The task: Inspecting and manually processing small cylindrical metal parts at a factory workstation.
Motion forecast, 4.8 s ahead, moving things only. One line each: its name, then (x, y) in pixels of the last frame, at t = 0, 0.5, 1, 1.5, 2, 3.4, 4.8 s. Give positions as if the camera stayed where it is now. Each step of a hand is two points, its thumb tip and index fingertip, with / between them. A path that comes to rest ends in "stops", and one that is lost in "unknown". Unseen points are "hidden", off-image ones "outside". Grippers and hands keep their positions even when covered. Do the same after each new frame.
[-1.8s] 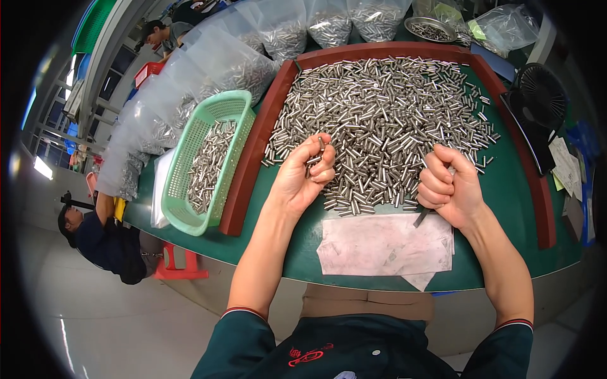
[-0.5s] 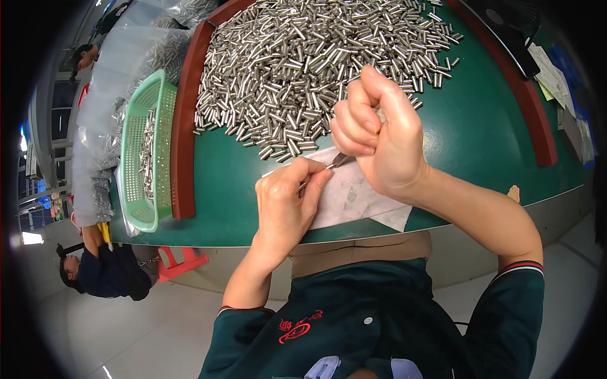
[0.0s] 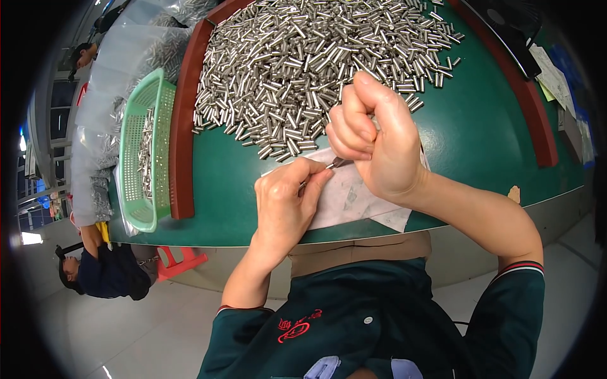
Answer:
flat metal scraper blade: hidden (333, 168) (341, 165) (340, 164) hidden hidden (339, 151)
handful of small steel pins: (304, 186) (304, 186) (275, 163) (259, 176) hidden hidden hidden
small steel pin: hidden hidden hidden hidden hidden (254, 95) (248, 75)
left hand: (324, 172)/(315, 173) (326, 171)/(318, 171) (271, 155)/(279, 162) (239, 151)/(264, 148) (108, 127)/(102, 126) (245, 98)/(257, 89) (236, 74)/(246, 67)

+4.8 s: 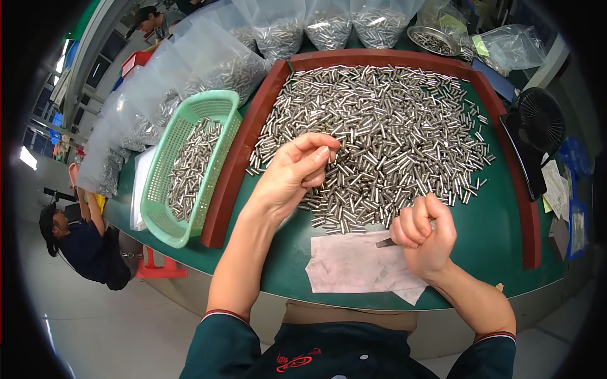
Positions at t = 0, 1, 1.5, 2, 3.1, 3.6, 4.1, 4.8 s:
small steel pin: (333, 155) (317, 140) (311, 128) hidden hidden hidden hidden hidden
small steel pin: hidden hidden hidden hidden (314, 139) (330, 157) (366, 246) (361, 246)
left hand: (324, 150)/(332, 146) (304, 136)/(312, 137) (309, 129)/(313, 143) (333, 142)/(327, 140) (305, 132)/(318, 137) (327, 146)/(338, 162) (364, 251)/(357, 242) (355, 248)/(348, 249)

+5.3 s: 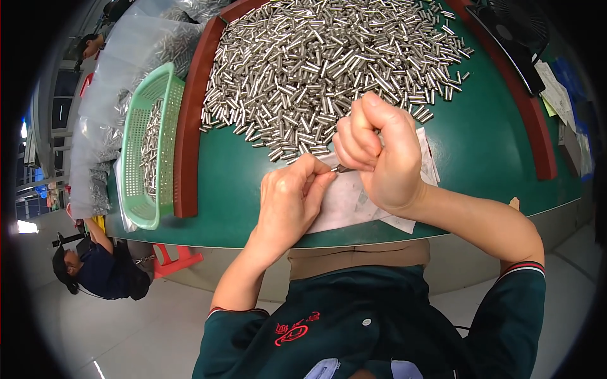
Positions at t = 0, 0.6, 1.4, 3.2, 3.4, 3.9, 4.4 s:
flat metal scraper blade: (344, 168) (342, 169) (340, 163) hidden (346, 161) (354, 152) (355, 150)
small steel pin: (334, 170) (310, 161) hidden hidden hidden hidden hidden
small steel pin: hidden hidden (312, 141) (293, 89) (326, 129) (341, 161) (342, 159)
left hand: (325, 175)/(318, 177) (303, 168)/(301, 170) (305, 146)/(303, 138) (283, 89)/(301, 83) (318, 132)/(320, 127) (331, 167)/(321, 164) (330, 165)/(322, 165)

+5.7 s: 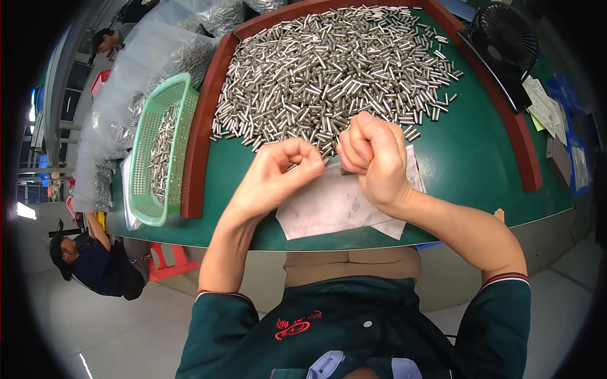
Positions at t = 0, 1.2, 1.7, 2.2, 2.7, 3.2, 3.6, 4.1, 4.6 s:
small steel pin: (324, 161) (289, 103) (281, 98) (268, 101) hidden hidden hidden hidden hidden
left hand: (318, 164)/(315, 168) (280, 99)/(290, 97) (268, 92)/(288, 99) (260, 93)/(267, 116) (299, 104)/(299, 98) (307, 100)/(304, 97) (276, 99)/(284, 93) (274, 96)/(287, 95) (275, 95)/(293, 94)

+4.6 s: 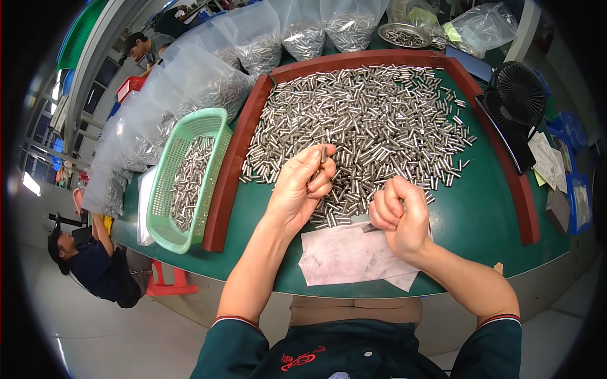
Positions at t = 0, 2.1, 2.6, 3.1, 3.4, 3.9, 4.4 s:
small steel pin: (323, 154) (377, 189) stops
left hand: (315, 151)/(330, 152) (370, 188)/(378, 187) (370, 187)/(380, 188) (373, 192)/(378, 189) (373, 193)/(378, 192) (372, 195)/(376, 195) (367, 186)/(376, 192)

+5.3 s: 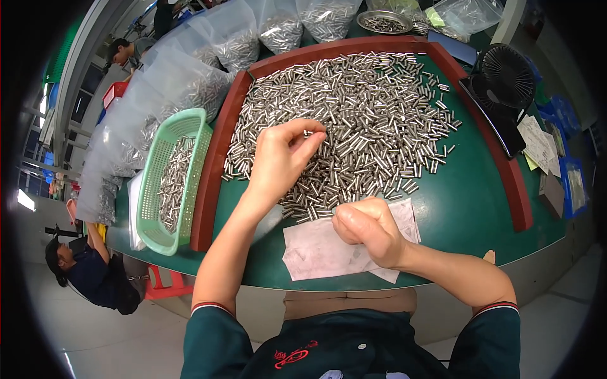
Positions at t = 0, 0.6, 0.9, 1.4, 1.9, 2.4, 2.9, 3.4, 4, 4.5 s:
flat metal scraper blade: hidden hidden hidden hidden hidden hidden hidden (349, 230) (341, 233) (335, 232)
small steel pin: (324, 133) (319, 100) hidden hidden hidden hidden hidden hidden hidden hidden
small steel pin: hidden hidden hidden hidden hidden (324, 108) (309, 158) (307, 159) (326, 234) (326, 233)
left hand: (318, 137)/(317, 132) (318, 101)/(314, 109) (345, 30)/(343, 36) (360, 9)/(358, 10) (312, 104)/(305, 103) (317, 112)/(312, 116) (302, 153)/(314, 152) (301, 154)/(314, 156) (322, 239)/(314, 239) (319, 237)/(315, 237)
right hand: (340, 212)/(362, 236) (333, 217)/(348, 238) (332, 215)/(345, 237) (332, 213)/(349, 235) (336, 209)/(355, 230) (341, 203)/(357, 230) (346, 189)/(367, 221) (353, 186)/(372, 221) (365, 172)/(372, 214) (358, 174)/(365, 211)

